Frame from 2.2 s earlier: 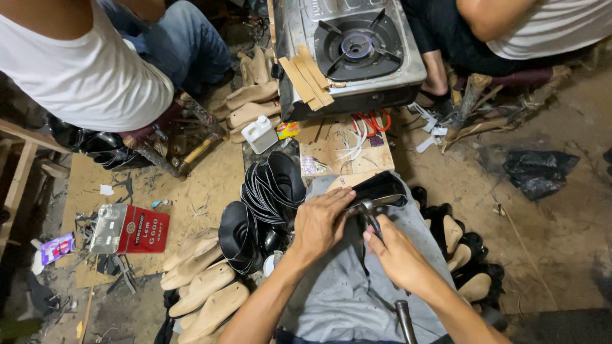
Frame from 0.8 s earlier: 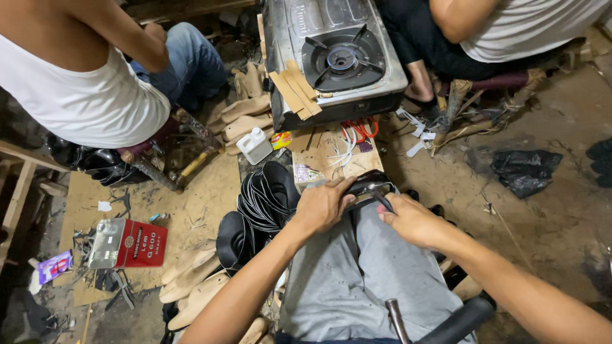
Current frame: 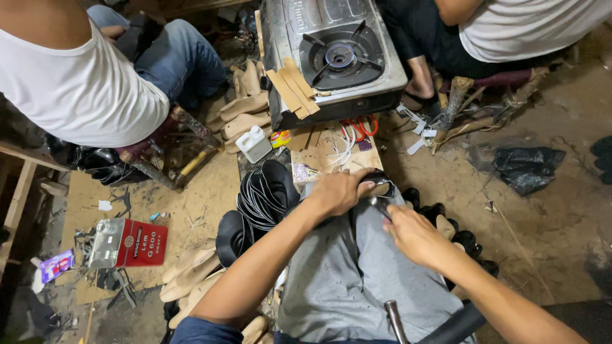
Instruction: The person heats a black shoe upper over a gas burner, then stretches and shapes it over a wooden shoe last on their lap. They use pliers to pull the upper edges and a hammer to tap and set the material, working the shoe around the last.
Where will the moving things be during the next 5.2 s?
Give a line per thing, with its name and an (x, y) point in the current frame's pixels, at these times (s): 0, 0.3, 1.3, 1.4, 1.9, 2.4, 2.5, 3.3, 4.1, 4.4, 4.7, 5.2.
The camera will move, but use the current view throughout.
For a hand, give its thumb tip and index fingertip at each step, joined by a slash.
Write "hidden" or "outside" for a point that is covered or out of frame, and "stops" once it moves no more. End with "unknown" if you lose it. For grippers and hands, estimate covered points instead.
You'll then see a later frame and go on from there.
black shoe upper on wooden last: (373, 185) (372, 186) (362, 196) (359, 196) (357, 195) (359, 196) (359, 193) (361, 194) (363, 192) (357, 196) (367, 205) (364, 206)
metal pincer pliers: (384, 210) (378, 248) (350, 228) (350, 231) (342, 227) (349, 226) (348, 225) (358, 223) (372, 322) (380, 324) stops
hammer with black handle: (398, 325) (398, 325) (398, 325) (398, 325) (398, 325) (398, 325) (398, 325) (398, 325) (398, 325) (406, 327) (460, 274) (418, 244)
left hand: (370, 184)/(369, 169) (369, 190)/(363, 176) (335, 228)/(339, 196) (332, 228)/(337, 196) (329, 226)/(334, 193) (330, 213)/(334, 192) (331, 211)/(333, 191) (336, 210)/(336, 187) (350, 202)/(339, 185) (342, 226)/(337, 189) (347, 223)/(346, 200) (346, 227)/(343, 207)
right hand: (385, 227)/(392, 222) (366, 251)/(367, 251) (356, 242)/(365, 234) (352, 240)/(359, 231) (349, 240)/(359, 232) (356, 237)/(368, 229) (352, 234)/(363, 228) (355, 236)/(366, 229) (413, 316)/(401, 294) (450, 338)/(444, 324) (460, 295)/(455, 264) (382, 238)/(384, 230)

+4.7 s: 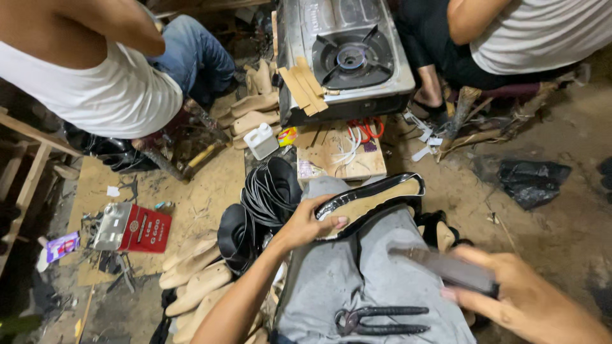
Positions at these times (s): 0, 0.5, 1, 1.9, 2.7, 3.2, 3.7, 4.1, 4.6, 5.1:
black shoe upper on wooden last: (368, 204) (365, 206) (373, 202) (360, 205) (360, 205) (384, 206) (386, 241) (371, 229) (397, 77) (370, 41)
hammer with black handle: (454, 271) (413, 235) (360, 238) (401, 206) (425, 198) (386, 323) stops
left hand: (348, 220)/(348, 198) (346, 225)/(344, 206) (345, 223)/(344, 211) (344, 222)/(342, 205) (341, 224)/(338, 206) (373, 237)/(368, 195) (393, 261)/(383, 199) (366, 208)/(357, 177) (357, 219)/(356, 197) (347, 217)/(351, 203)
right hand: (455, 298)/(452, 268) (380, 235)/(383, 228) (358, 247)/(366, 234) (392, 221)/(397, 222) (405, 203)/(410, 195) (420, 320)/(439, 328) (409, 205)/(413, 180) (402, 213)/(396, 182) (413, 63)/(384, 80) (389, 67)/(384, 26)

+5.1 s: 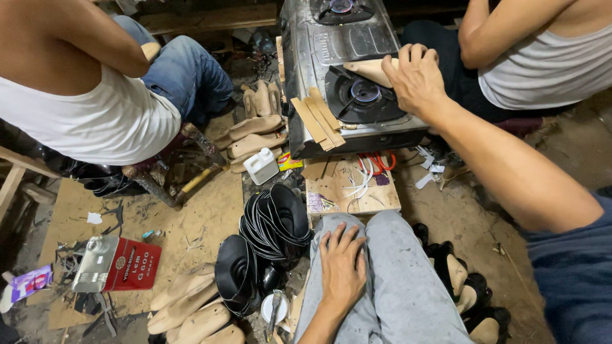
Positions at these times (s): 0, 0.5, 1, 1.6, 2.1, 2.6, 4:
black shoe upper on wooden last: (381, 73) (387, 85) (383, 71) (368, 225) (389, 253) (379, 251) (389, 230)
left hand: (360, 254)/(364, 240) (362, 255)/(365, 240) (361, 255)/(364, 241) (372, 211)/(350, 193) (392, 274)/(402, 227) (391, 279)/(414, 246) (393, 264)/(377, 199)
right hand: (399, 98)/(395, 59) (378, 65)/(371, 88) (387, 106)/(401, 57) (392, 242)/(366, 239) (427, 233)/(407, 220) (420, 239)/(394, 228) (406, 259)/(404, 210)

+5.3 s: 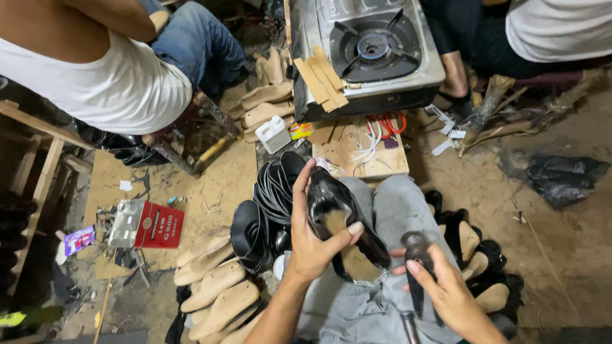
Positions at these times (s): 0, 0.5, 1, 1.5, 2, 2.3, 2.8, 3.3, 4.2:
black shoe upper on wooden last: (342, 225) (364, 232) (379, 238) (379, 246) (386, 250) stops
metal pincer pliers: (417, 266) (406, 263) (419, 232) (410, 219) (415, 219) (416, 221) (420, 220) stops
left hand: (358, 228)/(313, 163) (330, 149)/(350, 160) (389, 162)/(401, 189) (382, 169)/(395, 194) (389, 171)/(403, 196) stops
right hand: (406, 272)/(403, 260) (392, 284)/(403, 255) (426, 253)/(413, 250) (414, 234)/(419, 235) (446, 235)/(438, 226) (448, 240)/(444, 229) (443, 244)/(443, 237) (451, 240)/(442, 228) (437, 228)/(450, 236)

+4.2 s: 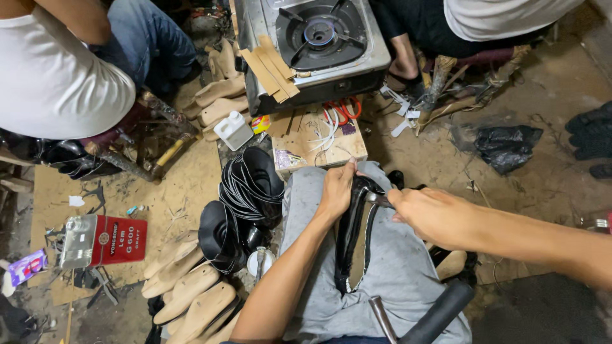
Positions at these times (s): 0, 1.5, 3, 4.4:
metal pincer pliers: (382, 201) (397, 205) (370, 285) (370, 285)
hammer with black handle: (384, 323) (384, 323) (463, 228) (374, 205)
left hand: (352, 160)/(365, 181) (349, 161)/(364, 182) (353, 150)/(367, 173) (342, 147)/(358, 168)
right hand: (397, 206)/(409, 213) (387, 217)/(394, 218) (445, 269)/(443, 241) (378, 224)/(387, 205)

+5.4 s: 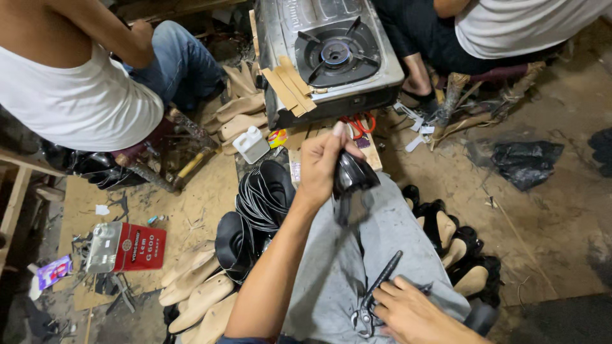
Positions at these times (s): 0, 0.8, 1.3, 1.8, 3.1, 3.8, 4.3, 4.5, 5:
black shoe upper on wooden last: (352, 182) (319, 199) (315, 201) (324, 207) (318, 219) (315, 218) (349, 204) (372, 211) (362, 211)
metal pincer pliers: (375, 298) (347, 234) (342, 216) (340, 224) (338, 235) (327, 238) (362, 339) stops
hammer with black handle: (481, 319) (481, 319) (481, 319) (481, 319) (481, 319) (481, 319) (481, 319) (417, 333) (408, 188)
left hand: (337, 132)/(354, 155) (277, 152)/(298, 175) (284, 155)/(302, 178) (286, 160)/(307, 185) (271, 182)/(293, 202) (263, 185)/(283, 203) (272, 178)/(285, 186) (302, 178)/(316, 189) (302, 179)/(316, 190)
right hand: (385, 337)/(380, 318) (341, 255)/(346, 249) (342, 236)/(348, 222) (343, 243)/(356, 231) (337, 255)/(344, 236) (330, 258)/(340, 256) (440, 324)/(429, 301) outside (388, 213)/(384, 208)

